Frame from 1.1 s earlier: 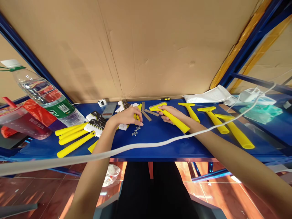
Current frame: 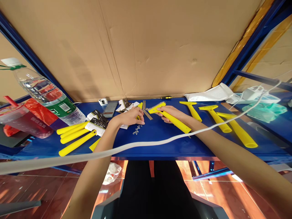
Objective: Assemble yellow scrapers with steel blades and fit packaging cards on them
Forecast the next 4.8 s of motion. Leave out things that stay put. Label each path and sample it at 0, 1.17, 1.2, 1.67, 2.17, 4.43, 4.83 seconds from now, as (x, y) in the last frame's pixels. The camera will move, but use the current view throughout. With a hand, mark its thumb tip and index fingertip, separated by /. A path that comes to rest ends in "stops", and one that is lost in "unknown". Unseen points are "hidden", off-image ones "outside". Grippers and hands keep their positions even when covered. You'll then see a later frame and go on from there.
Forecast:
yellow scraper with steel blade: (173, 119) (170, 126) (170, 126) (170, 124) (169, 124) (174, 112) (173, 111)
yellow plastic clamp plate: (139, 117) (151, 118) (151, 118) (153, 113) (153, 113) (168, 96) (170, 94)
left hand: (146, 125)/(142, 124) (159, 114)/(155, 110) (158, 114)/(155, 109) (156, 110)/(155, 108) (156, 110)/(155, 109) unknown
right hand: (153, 108)/(160, 114) (150, 120)/(156, 125) (150, 120)/(156, 125) (150, 117)/(154, 121) (151, 116)/(154, 120) (164, 99)/(166, 102) (165, 95)/(169, 101)

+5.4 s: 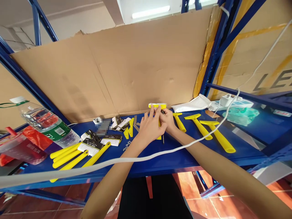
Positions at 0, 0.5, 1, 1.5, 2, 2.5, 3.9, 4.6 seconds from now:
yellow scraper with steel blade: (158, 120) (158, 118) (124, 114) (124, 116) (128, 119) (130, 122) (131, 127) (132, 127)
yellow and black screwdriver: (163, 122) (162, 126) (161, 119) (149, 123) (146, 125) (143, 127) (153, 116) (152, 116)
yellow plastic clamp plate: (157, 106) (154, 108) (129, 100) (130, 103) (130, 108) (133, 110) (136, 116) (137, 116)
small steel screw: hidden hidden hidden hidden hidden (130, 139) (144, 130) (140, 127)
left hand: (162, 123)/(162, 107) (151, 124)/(156, 108) (124, 118)/(123, 98) (125, 122)/(126, 99) (131, 122)/(129, 106) (133, 124)/(131, 108) (134, 125)/(135, 115) (134, 126)/(134, 115)
right hand: (154, 108)/(157, 113) (148, 113)/(151, 117) (161, 107)/(163, 109) (146, 115)/(153, 115) (143, 118)/(153, 117) (140, 122)/(150, 120) (149, 111)/(158, 108) (148, 113)/(157, 112)

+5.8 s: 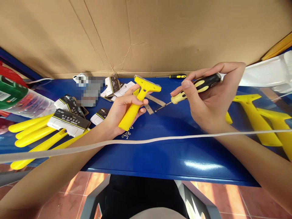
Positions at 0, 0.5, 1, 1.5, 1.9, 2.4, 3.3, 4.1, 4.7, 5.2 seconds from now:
yellow scraper with steel blade: (136, 103) (137, 106) (144, 113) (147, 118) (148, 118) (148, 118) (146, 113) (144, 115) (143, 113) (141, 108)
yellow and black screwdriver: (190, 92) (215, 79) (235, 67) (224, 71) (221, 72) (218, 73) (205, 78) (201, 79) (202, 80) (195, 79)
yellow plastic clamp plate: (148, 85) (149, 87) (161, 95) (168, 99) (169, 100) (169, 100) (158, 92) (157, 95) (154, 90) (150, 86)
small steel screw: (156, 111) (160, 101) (166, 89) (165, 92) (165, 94) (164, 95) hidden hidden hidden hidden
left hand: (142, 104)/(143, 81) (144, 105)/(143, 84) (150, 113)/(151, 90) (153, 119)/(159, 96) (153, 120)/(160, 97) (154, 120)/(160, 97) (154, 116)/(154, 90) (153, 118)/(152, 93) (152, 117)/(152, 87) (148, 113)/(146, 84)
right hand: (178, 89)/(203, 78) (212, 68)/(242, 62) (255, 43)/(289, 43) (234, 49)/(265, 50) (231, 51)/(262, 52) (225, 56)/(256, 54) (183, 91)/(238, 47) (192, 87)/(236, 37) (192, 84)/(231, 60) (193, 85)/(229, 56)

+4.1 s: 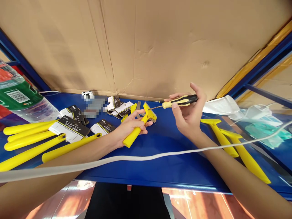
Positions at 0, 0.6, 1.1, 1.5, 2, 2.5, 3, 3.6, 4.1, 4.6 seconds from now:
yellow scraper with steel blade: (139, 127) (139, 125) (137, 121) stops
yellow plastic clamp plate: (150, 112) (148, 108) (145, 105) (146, 109) (147, 108) (148, 108) (147, 107) stops
left hand: (146, 129)/(147, 111) (146, 128)/(147, 107) (143, 124)/(143, 104) stops
right hand: (171, 107)/(187, 86) (171, 105)/(189, 95) (172, 106)/(186, 93) (171, 108)/(186, 89) (170, 106)/(185, 98) (171, 101)/(185, 96) (175, 98)/(188, 96) (175, 98)/(187, 96) (174, 98)/(184, 98) (173, 96)/(180, 96)

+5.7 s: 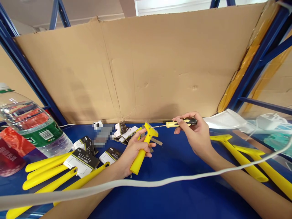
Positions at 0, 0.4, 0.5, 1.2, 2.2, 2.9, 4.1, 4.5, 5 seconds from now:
right hand: (176, 117)/(182, 119) (177, 117)/(182, 119) (176, 117)/(182, 119) (176, 118)/(183, 119) (173, 124)/(184, 120) (173, 122)/(181, 119) (175, 122)/(182, 118) (175, 122)/(183, 118) (173, 124)/(179, 118)

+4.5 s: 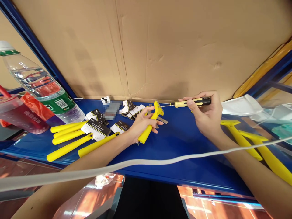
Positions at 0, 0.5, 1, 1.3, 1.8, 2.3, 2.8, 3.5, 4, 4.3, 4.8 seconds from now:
yellow scraper with steel blade: (151, 122) (149, 120) (149, 119) (150, 121) (150, 119) (148, 118) stops
yellow and black screwdriver: (187, 103) (184, 102) (184, 102) (185, 104) (183, 103) (181, 103) stops
yellow plastic clamp plate: (159, 108) (157, 104) (156, 103) (157, 106) (156, 104) (154, 102) stops
left hand: (157, 126)/(157, 109) (156, 123)/(155, 105) (156, 123)/(155, 105) (156, 125)/(155, 107) (156, 123)/(154, 105) (155, 121)/(152, 103) stops
right hand: (188, 101)/(197, 97) (185, 103)/(192, 98) (187, 103)/(194, 98) (186, 101)/(193, 99) (185, 103)/(192, 99) (184, 105)/(190, 102) (181, 107)/(185, 106) (182, 104)/(186, 107) (183, 102)/(189, 106) (183, 104)/(190, 103) (181, 107)/(187, 104)

